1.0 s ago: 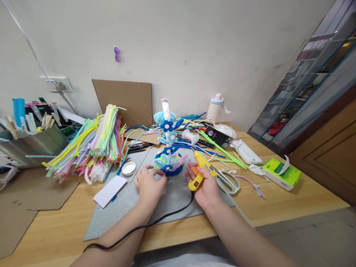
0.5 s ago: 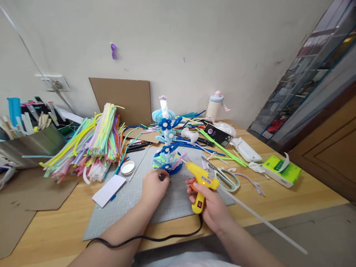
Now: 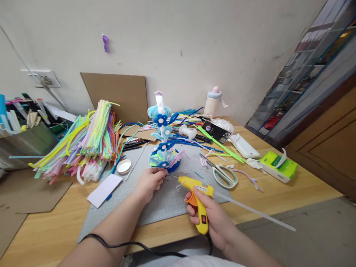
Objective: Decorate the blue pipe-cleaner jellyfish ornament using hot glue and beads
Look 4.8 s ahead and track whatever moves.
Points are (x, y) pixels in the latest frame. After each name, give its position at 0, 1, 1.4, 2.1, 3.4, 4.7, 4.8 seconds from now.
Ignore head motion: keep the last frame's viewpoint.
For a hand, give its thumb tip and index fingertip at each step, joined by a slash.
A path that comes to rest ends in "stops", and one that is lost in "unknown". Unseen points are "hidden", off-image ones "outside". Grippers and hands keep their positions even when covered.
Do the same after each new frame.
yellow hot glue gun: (197, 194) (195, 193) (194, 192) (197, 195) (230, 173) (201, 163) (201, 163)
left hand: (169, 170)/(166, 173) (170, 173)/(165, 175) (170, 173)/(165, 174) (166, 169)/(163, 173) (179, 163)/(182, 158) (169, 170)/(173, 167) (168, 170)/(174, 167)
right hand: (193, 187)/(188, 196) (192, 185)/(188, 199) (192, 185)/(187, 199) (194, 188)/(188, 201) (232, 175)/(226, 172) (178, 171)/(175, 168) (178, 170)/(175, 171)

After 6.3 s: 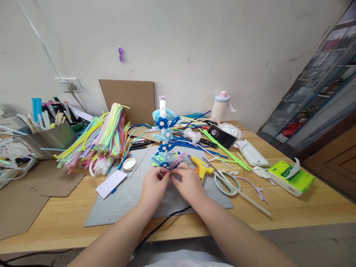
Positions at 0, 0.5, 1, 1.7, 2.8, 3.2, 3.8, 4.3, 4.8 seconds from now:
left hand: (170, 173)/(171, 174) (169, 172)/(170, 173) (166, 170)/(166, 171) (164, 171)/(164, 171) (164, 168)/(164, 169) (165, 168)/(164, 169) (165, 168)/(164, 169) (164, 170)/(164, 170) (167, 170)/(166, 175)

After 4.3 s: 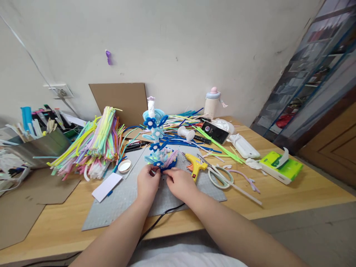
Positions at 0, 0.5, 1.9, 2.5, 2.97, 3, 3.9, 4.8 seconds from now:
right hand: (168, 176)/(162, 174) (169, 175)/(163, 174) (169, 176)/(163, 175) (175, 172)/(171, 168) (175, 174)/(171, 171) stops

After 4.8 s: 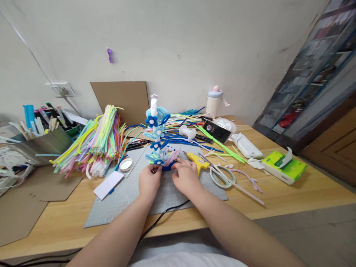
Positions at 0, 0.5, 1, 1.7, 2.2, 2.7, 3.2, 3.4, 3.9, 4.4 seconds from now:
left hand: (160, 167)/(161, 168) (160, 166)/(158, 168) (157, 166)/(145, 158) (157, 165)/(146, 158) (154, 178)/(157, 170) (159, 181)/(161, 168) stops

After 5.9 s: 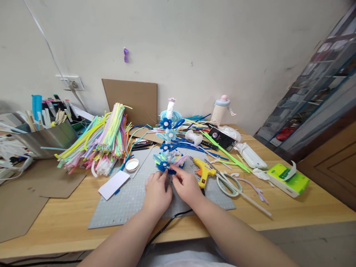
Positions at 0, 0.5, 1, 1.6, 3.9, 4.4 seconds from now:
blue pipe-cleaner jellyfish ornament: (169, 139) (170, 140) (169, 139) (170, 140) (165, 150) (165, 152)
left hand: (168, 184)/(169, 170) (167, 186)/(168, 170) (167, 183)/(171, 169) (162, 178)/(153, 165) (151, 169)/(147, 154) (153, 182)/(143, 165)
right hand: (175, 176)/(169, 166) (186, 170)/(180, 168) (184, 172)/(179, 170) (184, 175)/(183, 165) (173, 194)/(176, 176) (179, 177)/(186, 163)

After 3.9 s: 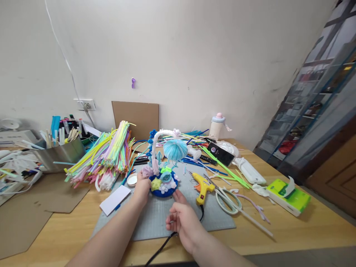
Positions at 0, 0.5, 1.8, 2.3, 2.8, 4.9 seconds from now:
yellow hot glue gun: (203, 185) (203, 185) (203, 183) (210, 181) (188, 218) (42, 210)
left hand: (152, 184)/(148, 168) (153, 197)/(145, 179) unknown
right hand: (172, 209)/(175, 191) (178, 192)/(186, 178) (200, 193)/(198, 192) (206, 201)/(201, 199) (184, 264)/(179, 255) (202, 251)/(194, 250)

